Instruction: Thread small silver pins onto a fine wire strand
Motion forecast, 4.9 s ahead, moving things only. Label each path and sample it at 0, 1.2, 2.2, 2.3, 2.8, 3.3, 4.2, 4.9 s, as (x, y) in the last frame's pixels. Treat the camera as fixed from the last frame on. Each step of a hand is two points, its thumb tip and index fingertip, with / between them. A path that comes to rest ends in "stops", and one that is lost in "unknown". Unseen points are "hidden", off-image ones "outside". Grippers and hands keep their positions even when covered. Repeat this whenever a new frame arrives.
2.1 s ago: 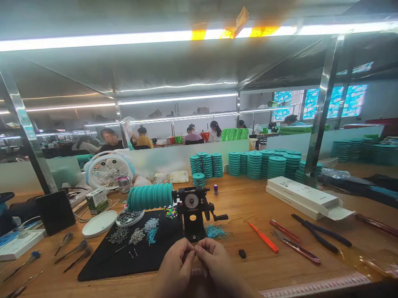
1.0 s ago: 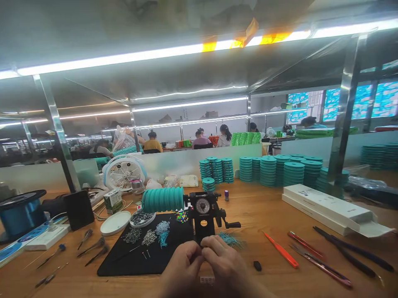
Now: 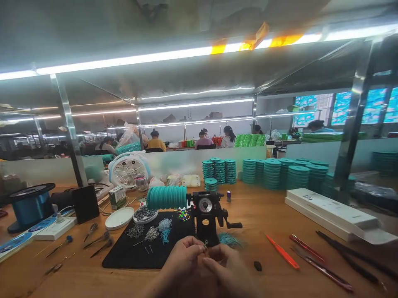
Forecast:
fine wire strand: (205, 251) (206, 246) (205, 245) (204, 242) (205, 243) (204, 242) (206, 243) (203, 245)
left hand: (203, 250)/(201, 249) (203, 247)/(203, 253) (203, 247)/(202, 251) (206, 246)/(205, 254) (202, 243)/(202, 250) (204, 246)/(204, 256) (205, 245)/(205, 253) (201, 242)/(202, 249)
right hand: (204, 261)/(206, 261) (211, 233)/(208, 240) (211, 247)/(206, 255) (211, 242)/(206, 249) (210, 237)/(209, 240) (211, 236)/(205, 241) (212, 238)/(207, 248) (206, 252)/(209, 258)

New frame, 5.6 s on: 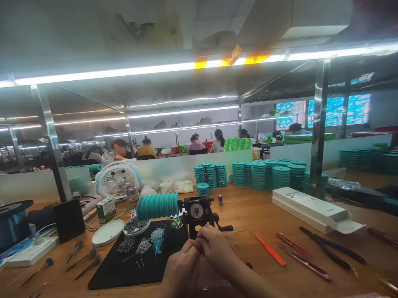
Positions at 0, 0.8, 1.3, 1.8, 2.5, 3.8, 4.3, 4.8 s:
fine wire strand: (198, 251) (199, 248) (198, 247) (202, 251) (200, 254) (196, 294) outside outside
left hand: (198, 258)/(203, 265) (197, 252)/(198, 264) (194, 254)/(199, 266) (197, 249)/(199, 256) (195, 257)/(200, 268) outside unknown
right hand: (204, 239)/(201, 247) (204, 238)/(201, 248) (203, 239)/(203, 248) (208, 247)/(210, 252) (201, 249)/(201, 260) outside unknown

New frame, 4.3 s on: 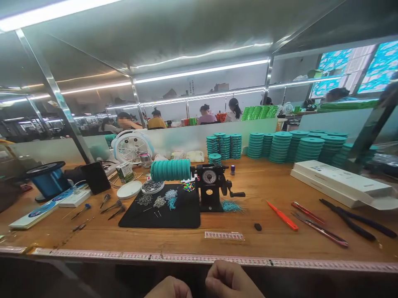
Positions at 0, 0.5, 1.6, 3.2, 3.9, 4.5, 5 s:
fine wire strand: (207, 245) (210, 253) (214, 220) (210, 213) (209, 214) (209, 215) (214, 214)

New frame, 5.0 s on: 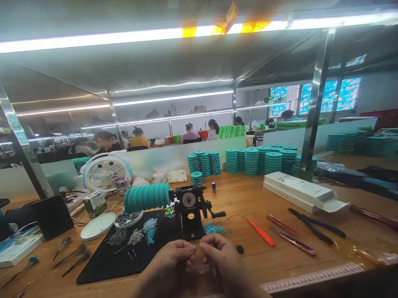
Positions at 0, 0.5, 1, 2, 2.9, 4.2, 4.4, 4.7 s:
fine wire strand: (197, 246) (194, 245) (195, 247) (193, 246) (192, 250) (203, 267) stops
left hand: (197, 249)/(192, 255) (199, 256)/(195, 261) (201, 259)/(197, 267) (194, 261)/(194, 259) (193, 257)/(187, 259) (185, 276)/(187, 276) stops
right hand: (201, 243)/(203, 248) (196, 243)/(198, 241) (193, 247)/(196, 251) (196, 246)/(193, 259) (203, 251)/(201, 257) (231, 260)/(229, 271) (232, 259)/(231, 271) (235, 260)/(234, 272)

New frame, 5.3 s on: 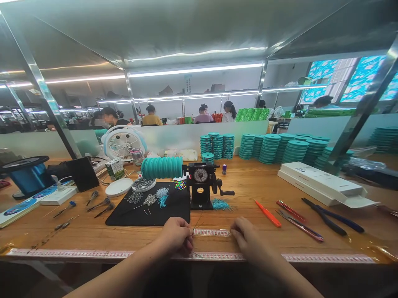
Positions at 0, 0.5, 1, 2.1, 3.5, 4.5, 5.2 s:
fine wire strand: (208, 230) (198, 225) (200, 221) (206, 227) (195, 218) (195, 219) (193, 220)
left hand: (194, 233)/(191, 232) (197, 224)/(195, 223) (205, 222)/(197, 226) (191, 233)/(193, 232) (197, 222)/(193, 225) (194, 222)/(195, 233) (194, 218)/(190, 224)
right hand: (236, 229)/(235, 236) (201, 248)/(204, 245) (198, 238)/(197, 247) (232, 228)/(232, 235) (197, 216)/(197, 222) (197, 221)/(197, 233) (199, 226)/(198, 237)

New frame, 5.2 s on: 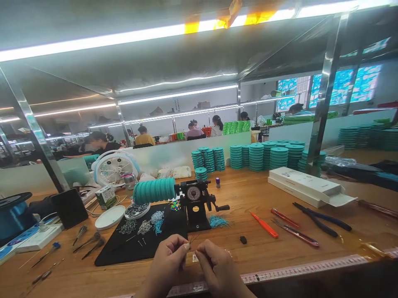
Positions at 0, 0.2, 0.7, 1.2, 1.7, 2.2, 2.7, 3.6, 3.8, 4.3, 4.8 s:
fine wire strand: (192, 245) (191, 245) (186, 225) (187, 219) (193, 239) (193, 242) (188, 234) (189, 237) (188, 231) (192, 237) (189, 231)
left hand: (192, 243)/(189, 250) (192, 244)/(189, 252) (186, 240)/(190, 253) (191, 234)/(199, 238) (193, 236)/(190, 245) (195, 239)/(191, 250) (189, 241)/(192, 252) (195, 237)/(190, 250) (192, 246)/(195, 252) (190, 238)/(188, 245) (189, 250)/(196, 248)
right hand: (199, 251)/(199, 264) (203, 257)/(198, 267) (191, 224)/(189, 230) (190, 226)/(189, 229) (197, 248)/(201, 249) (196, 250)/(197, 262) (197, 233)/(195, 241) (201, 247)/(193, 252) (195, 229)/(195, 234) (200, 244)/(191, 237) (191, 230)/(193, 232)

